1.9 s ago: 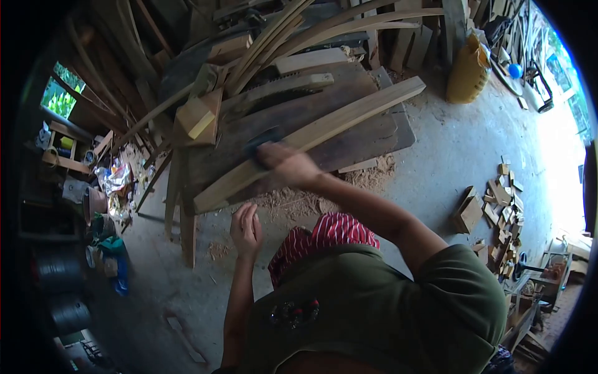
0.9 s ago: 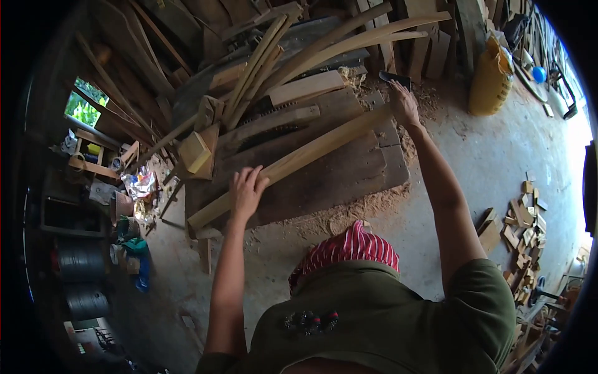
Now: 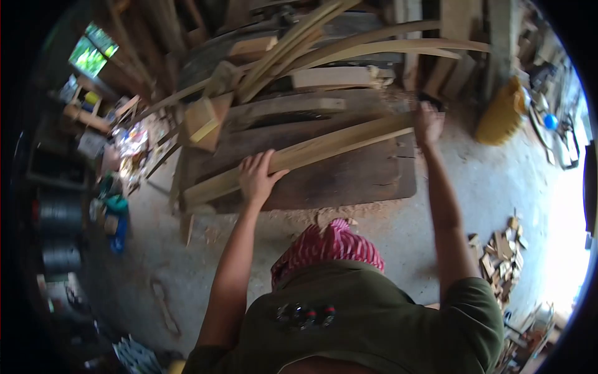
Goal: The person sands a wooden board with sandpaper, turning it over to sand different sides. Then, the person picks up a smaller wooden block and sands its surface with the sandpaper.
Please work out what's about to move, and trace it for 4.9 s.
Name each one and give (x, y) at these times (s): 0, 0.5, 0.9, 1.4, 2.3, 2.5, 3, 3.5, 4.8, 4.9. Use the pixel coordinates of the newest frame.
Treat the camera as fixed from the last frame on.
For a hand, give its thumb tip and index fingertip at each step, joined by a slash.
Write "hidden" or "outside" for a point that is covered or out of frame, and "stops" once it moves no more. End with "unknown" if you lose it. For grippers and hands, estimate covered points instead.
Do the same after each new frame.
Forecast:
long curved wooden board: (304, 153) (320, 149) (317, 148) (319, 148) (272, 164) (272, 164) (281, 163) (284, 161) (303, 150) (303, 150)
dark sandpaper sheet: (429, 103) (336, 123) (426, 102) (424, 101) (336, 123) (273, 145) (233, 161) (206, 170) (182, 201) (191, 198)
left hand: (286, 170)/(270, 152) (289, 170)/(271, 151) (288, 169)/(271, 151) (287, 168)/(271, 150) (200, 199)/(180, 196) (193, 201)/(183, 198) (190, 200)/(189, 193) (190, 200)/(188, 196) (202, 240)/(197, 232) (204, 243)/(198, 237)
right hand: (415, 113)/(417, 106) (333, 137)/(327, 127) (413, 114)/(412, 108) (420, 113)/(415, 105) (336, 136)/(332, 126) (289, 154)/(281, 143) (246, 172)/(237, 163) (218, 184)/(204, 177) (196, 207)/(181, 206) (202, 202)/(187, 205)

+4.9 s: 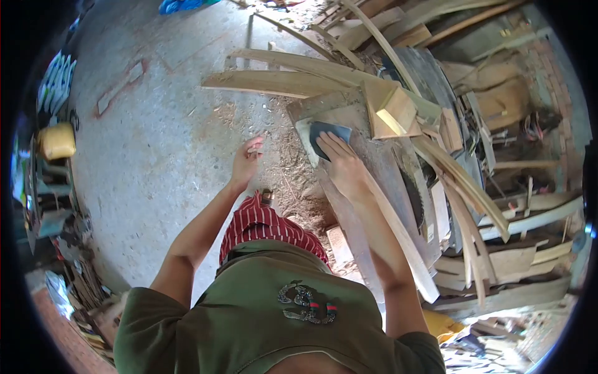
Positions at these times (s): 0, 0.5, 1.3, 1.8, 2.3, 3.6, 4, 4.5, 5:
long curved wooden board: (381, 206) (381, 206) (381, 206) (375, 231) (371, 246) (374, 236) (380, 247) (380, 247) (385, 250)
dark sandpaper sheet: (330, 138) (352, 149) (417, 254) (437, 295) (430, 322) (408, 280) (413, 338) (420, 328) (408, 313)
left hand: (258, 152)/(263, 141) (285, 165)/(287, 160) (380, 224)/(396, 208) (388, 259)/(398, 237) (384, 276)/(396, 252) (406, 249)/(399, 244) (406, 244)/(403, 240) (423, 307)/(429, 304) (417, 308)/(430, 299)
right hand: (328, 153)/(318, 133) (348, 168)/(340, 149) (406, 262)/(419, 253) (423, 294)/(434, 292) (421, 318)/(430, 317) (394, 291)/(407, 282) (411, 338)/(411, 336) (418, 328)/(414, 325) (409, 314)/(406, 309)

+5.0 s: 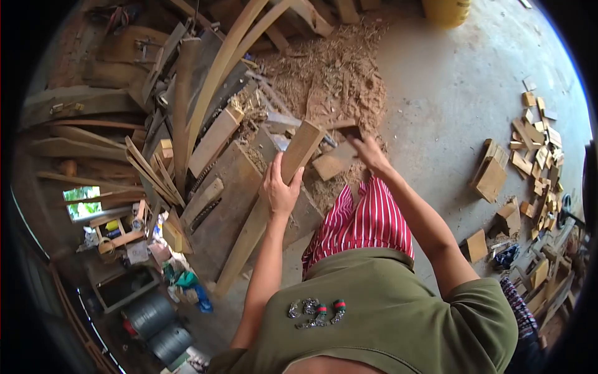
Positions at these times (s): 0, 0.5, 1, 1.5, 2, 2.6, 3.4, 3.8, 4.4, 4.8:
long curved wooden board: (263, 204) (265, 214) (272, 210) (237, 257) (235, 286) (236, 269) (228, 274) (225, 282) (206, 306) (215, 284)
dark sandpaper sheet: (349, 133) (337, 114) (321, 119) (264, 154) (258, 326) (224, 281) (218, 282) (219, 311) (191, 292) (185, 266)
left hand: (301, 169)/(281, 151) (298, 165)/(278, 151) (298, 165)/(275, 152) (250, 194)/(247, 177) (256, 323)/(255, 320) (231, 280)/(224, 274) (223, 285)/(224, 284) (218, 310)/(220, 308) (191, 305)/(193, 293) (220, 280)/(206, 273)
right hand: (346, 136)/(345, 136) (333, 119)/(335, 127) (317, 119)/(320, 122) (265, 155)/(272, 139) (233, 290)/(224, 286) (228, 266)/(225, 260) (226, 266)/(224, 261) (235, 280)/(223, 268) (194, 292)/(197, 281) (182, 270)/(183, 261)

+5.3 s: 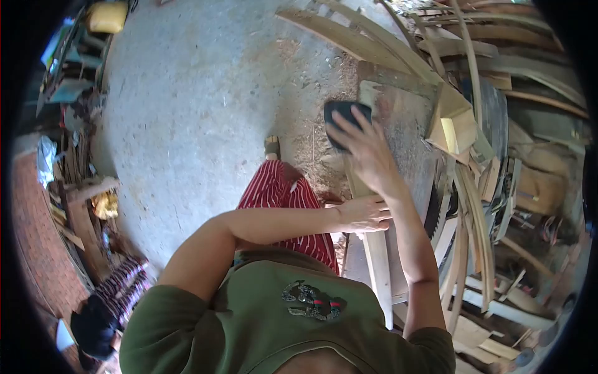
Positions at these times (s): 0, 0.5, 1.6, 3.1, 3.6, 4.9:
long curved wooden board: (369, 220) (364, 191) (364, 190) (361, 217) (359, 210) (374, 221)
dark sandpaper sheet: (347, 123) (323, 117) (335, 109) (341, 122) (336, 132) (449, 191)
left hand: (374, 226)/(388, 220) (358, 217)/(375, 202) (357, 217)/(375, 202) (361, 207)/(366, 206) (359, 209)/(366, 207) (365, 206)/(382, 188)
right hand: (350, 146)/(331, 126) (331, 117)/(335, 121) (339, 114)/(343, 121) (350, 142)/(344, 125) (344, 127)/(343, 134) (434, 215)/(444, 195)

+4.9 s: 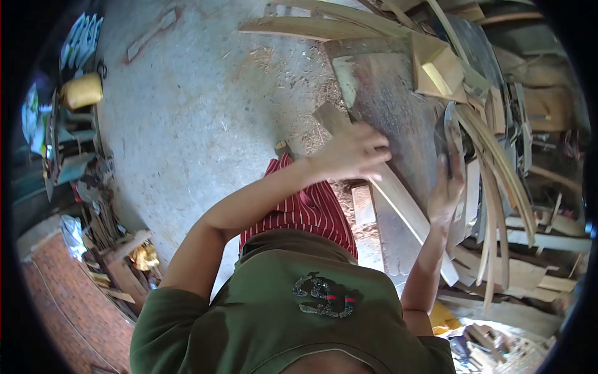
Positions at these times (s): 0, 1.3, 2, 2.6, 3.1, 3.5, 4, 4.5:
long curved wooden board: (388, 185) (395, 200) (388, 192) (408, 210) (411, 222) (396, 200) (384, 186) (397, 204)
dark sandpaper sheet: (448, 131) (413, 231) (366, 169) (401, 207) (407, 206) (415, 196) (361, 142) (389, 196)
left hand: (375, 174)/(385, 152) (325, 145)/(350, 121) (337, 103)/(329, 143) (334, 136)/(336, 137) (317, 159)/(354, 143) (358, 130)/(341, 137) (329, 87)/(325, 120) (311, 138)/(339, 116)
right hand: (442, 160)/(446, 137) (405, 219)/(420, 214) (340, 177)/(358, 162) (374, 196)/(394, 190) (383, 206)/(404, 198) (395, 204)/(412, 190) (331, 154)/(349, 136) (363, 183)/(387, 179)

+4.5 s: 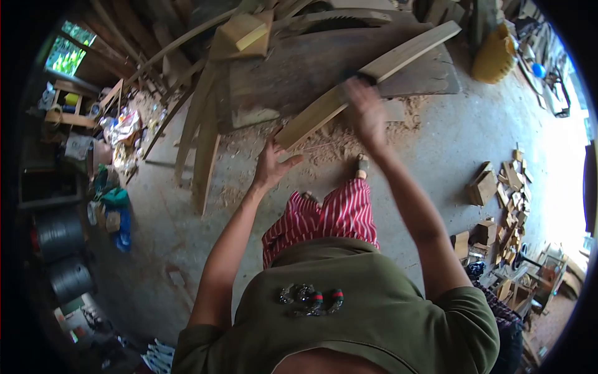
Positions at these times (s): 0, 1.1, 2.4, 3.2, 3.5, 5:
long curved wooden board: (366, 78) (369, 77) (374, 76) (391, 79) (388, 76) (366, 71)
dark sandpaper sheet: (359, 84) (285, 134) (453, 22) (449, 29) (451, 30) (415, 30)
left hand: (300, 154)/(283, 127) (289, 157)/(271, 134) (302, 145)/(287, 126) (294, 147)/(294, 122) (300, 145)/(293, 121) (259, 117)/(276, 134)
right hand: (346, 109)/(342, 85) (301, 151)/(284, 136) (445, 25)/(443, 22) (453, 41)/(444, 35) (449, 40)/(444, 31) (402, 49)/(394, 35)

